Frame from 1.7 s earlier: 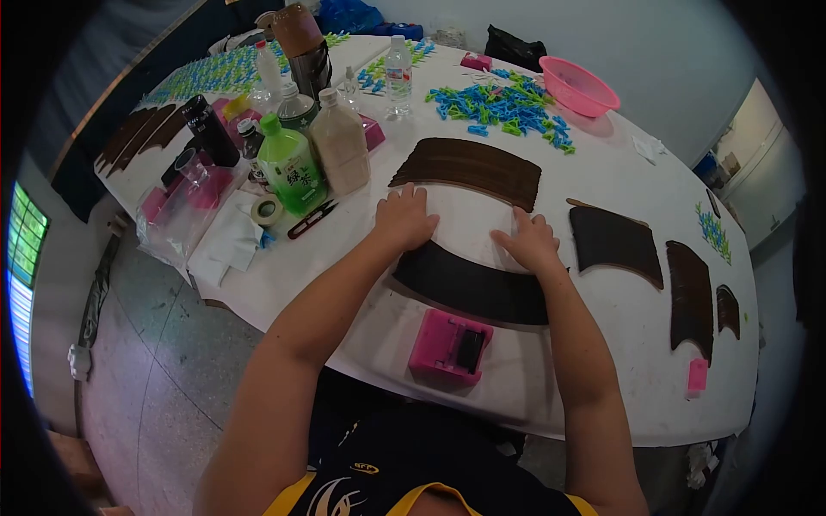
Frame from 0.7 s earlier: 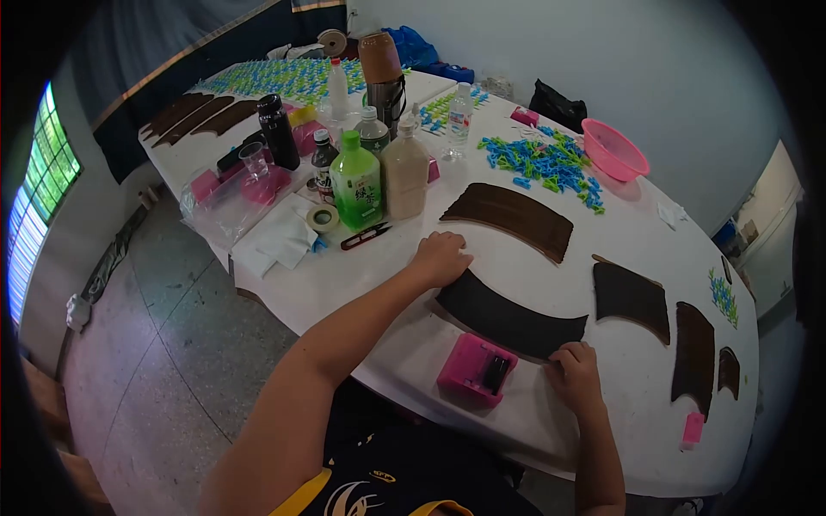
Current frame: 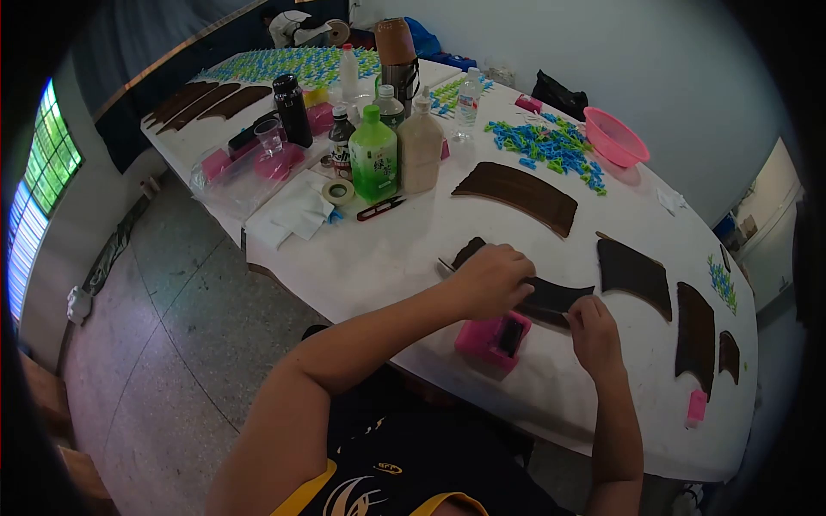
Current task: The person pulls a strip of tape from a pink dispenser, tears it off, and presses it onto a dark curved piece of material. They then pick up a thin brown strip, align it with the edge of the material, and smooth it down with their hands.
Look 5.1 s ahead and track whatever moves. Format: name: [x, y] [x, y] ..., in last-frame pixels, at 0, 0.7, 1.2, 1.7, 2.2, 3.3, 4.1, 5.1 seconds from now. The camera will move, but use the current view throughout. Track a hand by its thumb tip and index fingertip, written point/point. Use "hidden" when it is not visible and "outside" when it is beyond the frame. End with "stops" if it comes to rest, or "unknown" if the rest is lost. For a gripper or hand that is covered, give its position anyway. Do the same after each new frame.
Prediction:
thin brown leather strip: [537, 307] [484, 228] [505, 232] [503, 232] [445, 262] [525, 337] [555, 349] [588, 319]
left hand: [528, 288]/[525, 279] [514, 300]/[518, 301] [510, 305]/[505, 309] [508, 303]/[501, 308] [482, 314]/[493, 315] [493, 328]/[509, 327] [500, 328]/[513, 328] [525, 304]/[537, 300]
right hand: [570, 318]/[576, 315] [542, 326]/[544, 319] [517, 332]/[520, 321] [512, 330]/[515, 320] [526, 336]/[524, 327] [595, 373]/[591, 368] [622, 384]/[621, 378] [668, 336]/[668, 331]

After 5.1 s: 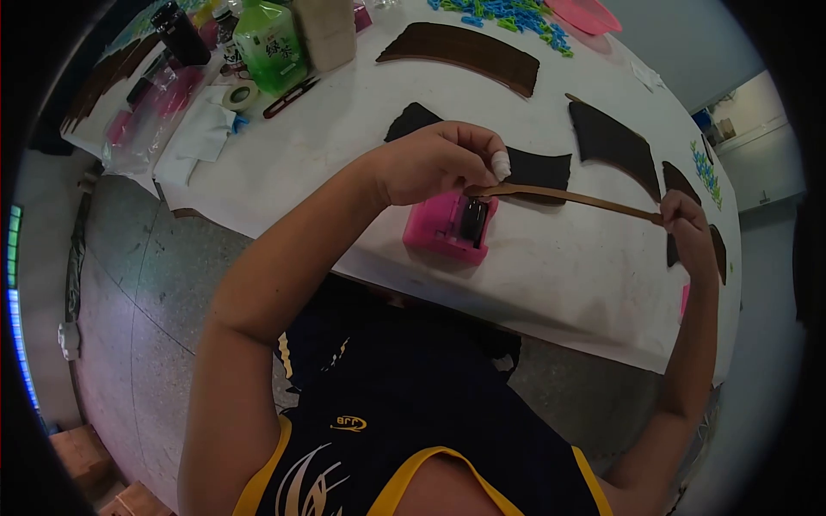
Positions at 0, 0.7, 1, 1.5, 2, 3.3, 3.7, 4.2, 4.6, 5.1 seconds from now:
thin brown leather strip: [574, 197] [519, 97] [498, 66] [463, 63] [455, 73] [463, 69] stops
left hand: [485, 180]/[501, 172] [402, 103]/[413, 95] [393, 70]/[401, 61] [438, 76]/[443, 72] [439, 102]/[438, 92] [449, 97]/[442, 77] [449, 96]/[441, 76] [423, 94]/[407, 78] [425, 93]/[407, 77] [418, 98]/[406, 84]
right hand: [670, 226]/[670, 221] [621, 179]/[627, 167] [591, 130]/[594, 123] [535, 93]/[536, 93] [520, 115]/[524, 108] [491, 116]/[512, 97] [490, 115]/[513, 96] [492, 115]/[514, 96] [491, 116]/[513, 96] [534, 191]/[542, 177]

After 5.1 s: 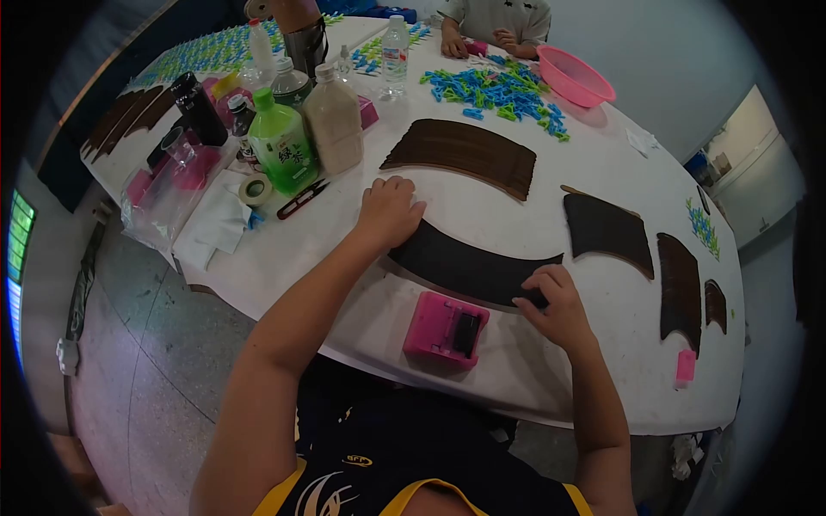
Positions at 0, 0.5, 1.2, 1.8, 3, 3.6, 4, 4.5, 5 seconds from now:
thin brown leather strip: [454, 293] [480, 301] [402, 236] [439, 225] [379, 289] [497, 336] [522, 340] [596, 301] [526, 298]
left hand: [419, 207]/[409, 191] [439, 243]/[435, 234] [453, 309]/[457, 308] [455, 318]/[453, 321] [442, 330]/[460, 329] [446, 333]/[461, 329] [453, 330]/[468, 329] [488, 334]/[502, 324] [447, 295]/[459, 289]
right hand: [523, 300]/[530, 288] [542, 309]/[546, 308] [482, 326]/[486, 319] [467, 330]/[471, 321] [507, 339]/[495, 335] [593, 372]/[590, 364] [607, 364]/[605, 358] [690, 291]/[687, 274] [634, 327]/[630, 321]

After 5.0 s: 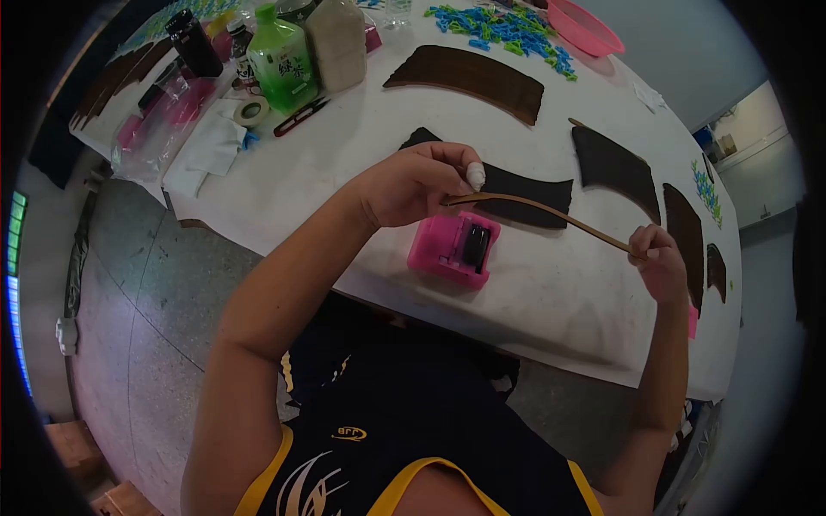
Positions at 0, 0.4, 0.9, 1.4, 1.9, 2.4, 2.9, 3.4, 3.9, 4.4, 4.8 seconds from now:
thin brown leather strip: [542, 206] [527, 138] [494, 100] [466, 101] [465, 105] [466, 98] stops
left hand: [461, 187]/[475, 181] [409, 137]/[418, 129] [407, 104]/[412, 96] [464, 118]/[473, 118] [452, 135]/[447, 121] [456, 128]/[446, 107] [456, 123]/[445, 103] [455, 122]/[444, 102] [429, 120]/[414, 104] stops
right hand: [649, 257]/[645, 250] [617, 211]/[623, 191] [573, 142]/[573, 138] [530, 131]/[532, 130] [516, 159]/[528, 141] [501, 150]/[520, 132] [498, 147]/[518, 126] [497, 148]/[517, 124] [498, 146]/[518, 124] [517, 166]/[524, 145] [544, 232]/[548, 225]

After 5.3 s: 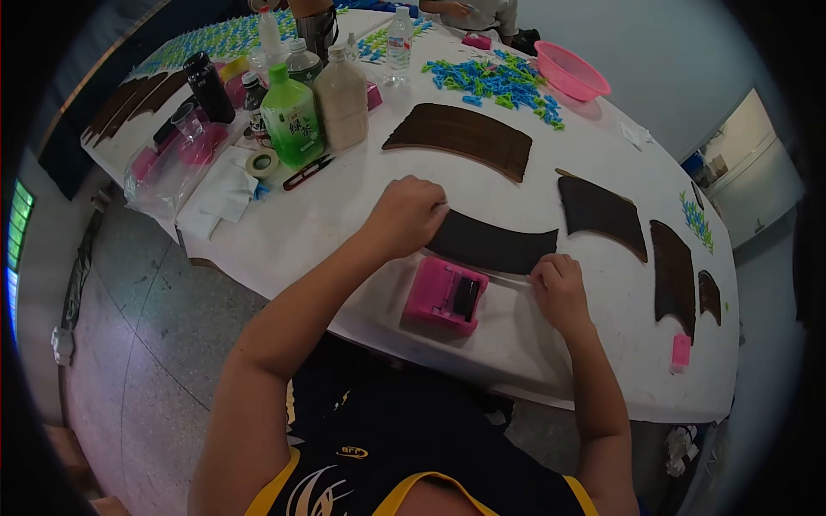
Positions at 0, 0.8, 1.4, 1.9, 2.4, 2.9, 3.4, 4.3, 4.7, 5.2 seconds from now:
thin brown leather strip: [471, 266] [421, 190] [425, 191] [408, 195] [379, 247] [382, 252] [494, 300] [572, 283] [572, 274] [522, 241]
left hand: [442, 209]/[439, 201] [454, 269]/[457, 271] [449, 267]/[454, 275] [437, 267]/[444, 273] [436, 291]/[451, 285] [444, 294]/[457, 289] [446, 294]/[460, 290] [479, 294]/[495, 288] [490, 283]/[499, 277] [433, 227]/[446, 217]
right hand: [536, 276]/[539, 276] [477, 290]/[478, 279] [470, 290]/[467, 278] [470, 289]/[467, 277] [495, 298]/[484, 292] [502, 301]/[490, 295] [579, 332]/[575, 325] [668, 284]/[666, 273] [667, 267]/[667, 259] [632, 287]/[620, 277]

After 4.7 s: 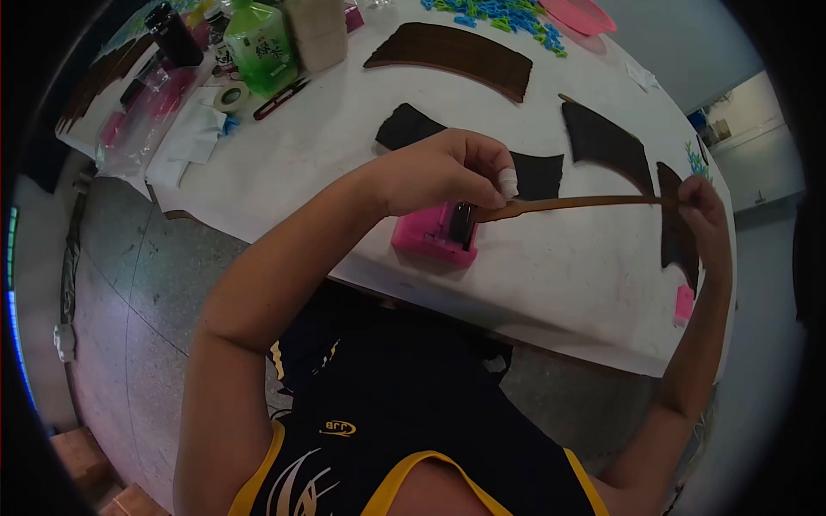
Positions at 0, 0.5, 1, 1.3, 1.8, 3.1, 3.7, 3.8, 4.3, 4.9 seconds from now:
thin brown leather strip: [587, 201] [530, 157] [517, 116] [490, 74] [455, 70] [451, 75] [451, 74] [451, 74] [450, 74] [444, 71]
left hand: [494, 203]/[504, 197] [422, 136]/[438, 125] [370, 112]/[381, 104] [370, 72]/[381, 66] [431, 79]/[441, 78] [444, 105]/[432, 86] [444, 100]/[429, 82] [444, 100]/[429, 82] [439, 100]/[424, 83] [415, 97]/[394, 84]
right hand: [686, 210]/[687, 201] [651, 224]/[638, 212] [607, 180]/[616, 165] [589, 140]/[591, 133] [533, 99]/[535, 99] [490, 131]/[511, 115] [488, 124]/[509, 106] stops

